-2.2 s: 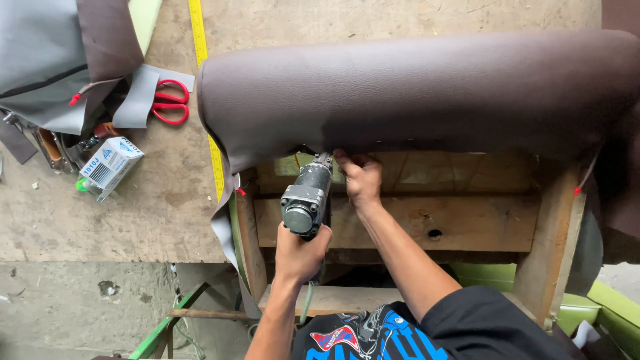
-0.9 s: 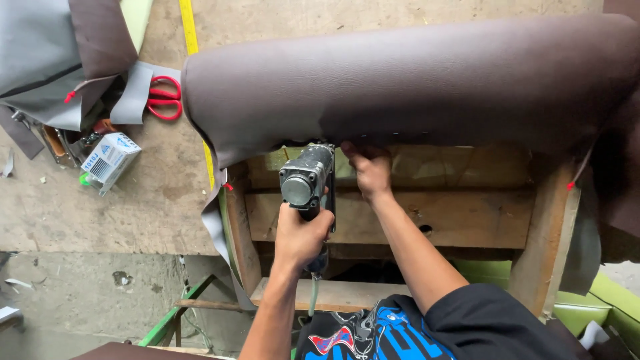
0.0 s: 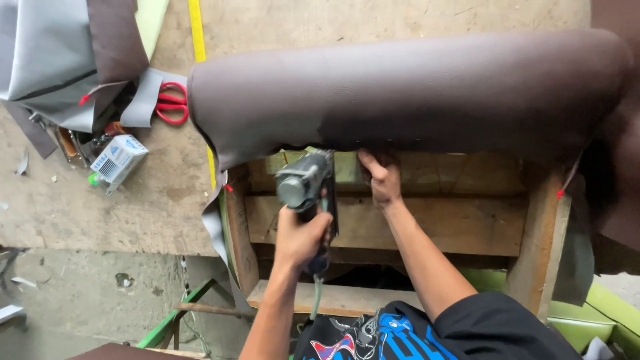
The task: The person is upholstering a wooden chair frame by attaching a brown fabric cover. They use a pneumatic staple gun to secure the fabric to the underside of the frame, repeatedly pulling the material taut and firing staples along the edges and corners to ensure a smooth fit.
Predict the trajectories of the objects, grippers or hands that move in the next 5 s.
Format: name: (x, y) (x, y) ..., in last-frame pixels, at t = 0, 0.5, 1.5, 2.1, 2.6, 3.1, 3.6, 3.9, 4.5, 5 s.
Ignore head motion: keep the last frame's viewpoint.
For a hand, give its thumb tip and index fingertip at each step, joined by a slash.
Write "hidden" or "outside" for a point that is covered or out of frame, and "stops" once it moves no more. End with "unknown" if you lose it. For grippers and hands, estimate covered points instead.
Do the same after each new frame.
pneumatic staple gun: (306, 183) (234, 249) (216, 194) (217, 181) (222, 191) (231, 180) (259, 225) (277, 236) (268, 233) (271, 204)
wooden chair frame: (390, 215) (390, 215) (390, 215) (390, 215) (390, 215) (390, 215) (390, 215) (372, 201) (340, 196) (327, 207)
brown fabric cover: (400, 95) (377, 103) (366, 101) (376, 98) (395, 103) (403, 99) (382, 94) (378, 83) (377, 100) (371, 104)
left hand: (325, 221)/(329, 223) (257, 276)/(260, 252) (232, 223)/(234, 238) (231, 210)/(239, 216) (237, 219)/(242, 231) (245, 214)/(256, 203) (262, 257)/(256, 260) (286, 266)/(279, 266) (268, 266)/(262, 239) (279, 235)/(259, 201)
right hand: (358, 141)/(361, 156) (259, 157)/(262, 164) (254, 150)/(257, 156) (260, 154)/(265, 157) (275, 159)/(279, 170) (286, 172)/(283, 167) (472, 221)/(481, 214) (547, 302)/(533, 292) (439, 341)/(442, 327) (461, 228)/(450, 214)

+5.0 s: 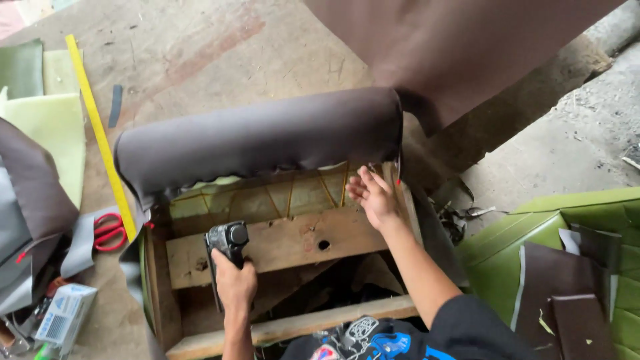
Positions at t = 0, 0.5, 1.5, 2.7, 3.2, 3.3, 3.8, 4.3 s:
pneumatic staple gun: (227, 242) (229, 237) (229, 241) (341, 175) (344, 172) (339, 170) (324, 175) (322, 175)
left hand: (245, 262)/(217, 249) (249, 250)/(212, 241) (250, 253)/(226, 252) (357, 196)/(364, 206) (359, 192)/(368, 203) (360, 195)/(371, 202) (345, 198)/(357, 205) (339, 195)/(345, 203)
right hand: (364, 170)/(358, 173) (354, 151)/(353, 161) (346, 160)/(346, 172) (340, 163)/(340, 172) (343, 157)/(345, 168) (342, 162)/(344, 171) (339, 163)/(340, 172) (342, 158)/(341, 168)

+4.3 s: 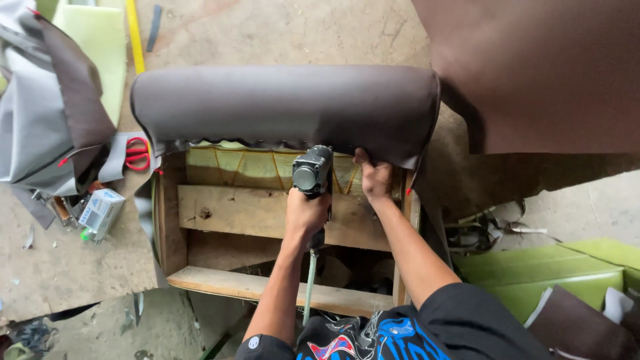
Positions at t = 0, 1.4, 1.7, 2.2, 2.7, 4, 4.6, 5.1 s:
pneumatic staple gun: (312, 173) (311, 217) (242, 267) (216, 231) (224, 213) (226, 218) stops
wooden chair frame: (285, 205) (286, 202) (289, 204) (282, 204) (252, 209) (239, 206) stops
brown fabric cover: (287, 107) (279, 100) (285, 104) (313, 105) (286, 133) (318, 145) (316, 148) (307, 141)
left hand: (324, 199)/(326, 210) (319, 238)/(316, 227) (262, 289)/(258, 295) (233, 248)/(219, 215) (256, 219)/(226, 200) (366, 245)/(359, 249) (362, 250)/(352, 252) (355, 251)/(345, 258)
right hand: (357, 146)/(354, 156) (427, 158)/(426, 148) (424, 266)/(425, 259) (383, 292)/(388, 296) (333, 342)/(350, 331) (368, 233)/(386, 236) (350, 241)/(367, 226) (357, 240)/(381, 219)

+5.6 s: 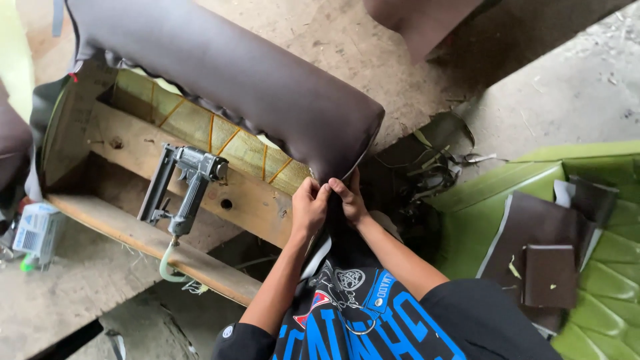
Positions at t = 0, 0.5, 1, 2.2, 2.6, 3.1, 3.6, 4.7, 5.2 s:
pneumatic staple gun: (187, 185) (187, 185) (206, 179) (316, 193) (272, 199) (296, 215) (315, 205) (265, 207) (245, 200)
left hand: (328, 187)/(321, 194) (218, 207)/(177, 191) (217, 209)/(205, 220) (289, 210)/(291, 205) (270, 239)/(262, 243) (281, 246)/(275, 240) (292, 227)/(289, 224) (253, 242)/(249, 243) (254, 234)/(249, 238)
right hand: (326, 178)/(345, 158) (329, 178)/(352, 157) (330, 190)/(352, 156) (320, 193)/(354, 158) (325, 187)/(367, 153) (327, 194)/(352, 167) (321, 196)/(351, 168) (321, 199)/(352, 167) (311, 161)/(302, 174)

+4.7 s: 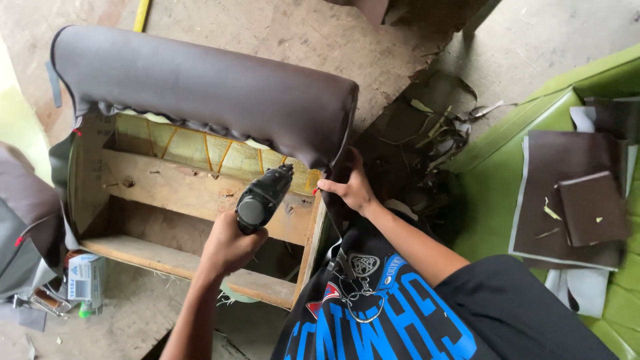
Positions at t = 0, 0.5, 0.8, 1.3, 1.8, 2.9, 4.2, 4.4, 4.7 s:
pneumatic staple gun: (262, 200) (244, 199) (246, 187) (259, 181) (265, 175) (275, 169) (249, 193) (263, 197) (291, 185)
brown fabric cover: (210, 90) (210, 84) (210, 90) (210, 86) (213, 87) (220, 92) (222, 81) (222, 81) (226, 75)
left hand: (259, 236)/(256, 238) (261, 230)/(257, 234) (266, 218)/(261, 227) (273, 207)/(268, 215) (275, 206)/(277, 214) (283, 210)/(283, 216) (273, 229)/(271, 233) (286, 222)/(283, 238) (303, 212)/(307, 212)
right hand: (319, 183)/(342, 145) (299, 149)/(295, 164) (300, 150)/(291, 169) (302, 149)/(295, 165) (298, 153)/(291, 168) (295, 170)/(282, 182) (288, 208)/(286, 207) (340, 148)/(377, 134) (316, 162)/(347, 127)

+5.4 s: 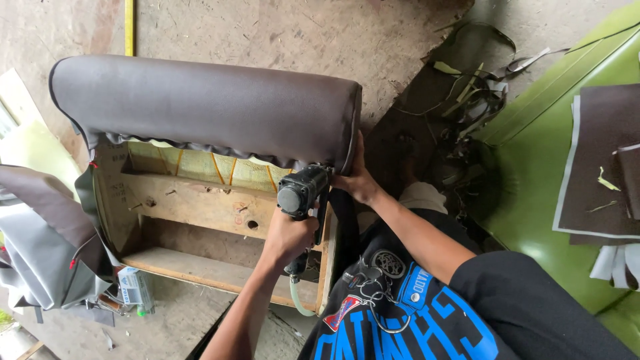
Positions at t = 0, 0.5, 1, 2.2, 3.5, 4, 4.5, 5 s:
pneumatic staple gun: (303, 192) (304, 201) (307, 192) (223, 336) (161, 306) stops
wooden chair frame: (215, 202) (215, 202) (215, 202) (219, 218) (256, 150) (237, 158) (234, 126) (221, 163)
brown fabric cover: (210, 107) (217, 110) (204, 116) (162, 151) (164, 91) (86, 132) (52, 180) (49, 222)
left hand: (313, 222)/(320, 220) (315, 234)/(319, 234) (320, 217)/(315, 217) (246, 327)/(246, 327) (134, 221)/(129, 224) (187, 290)/(192, 302) (282, 265)/(286, 277) (265, 280)/(269, 281)
right hand: (321, 176)/(354, 127) (320, 186)/(355, 127) (320, 189)/(352, 127) (324, 162)/(362, 108) unknown

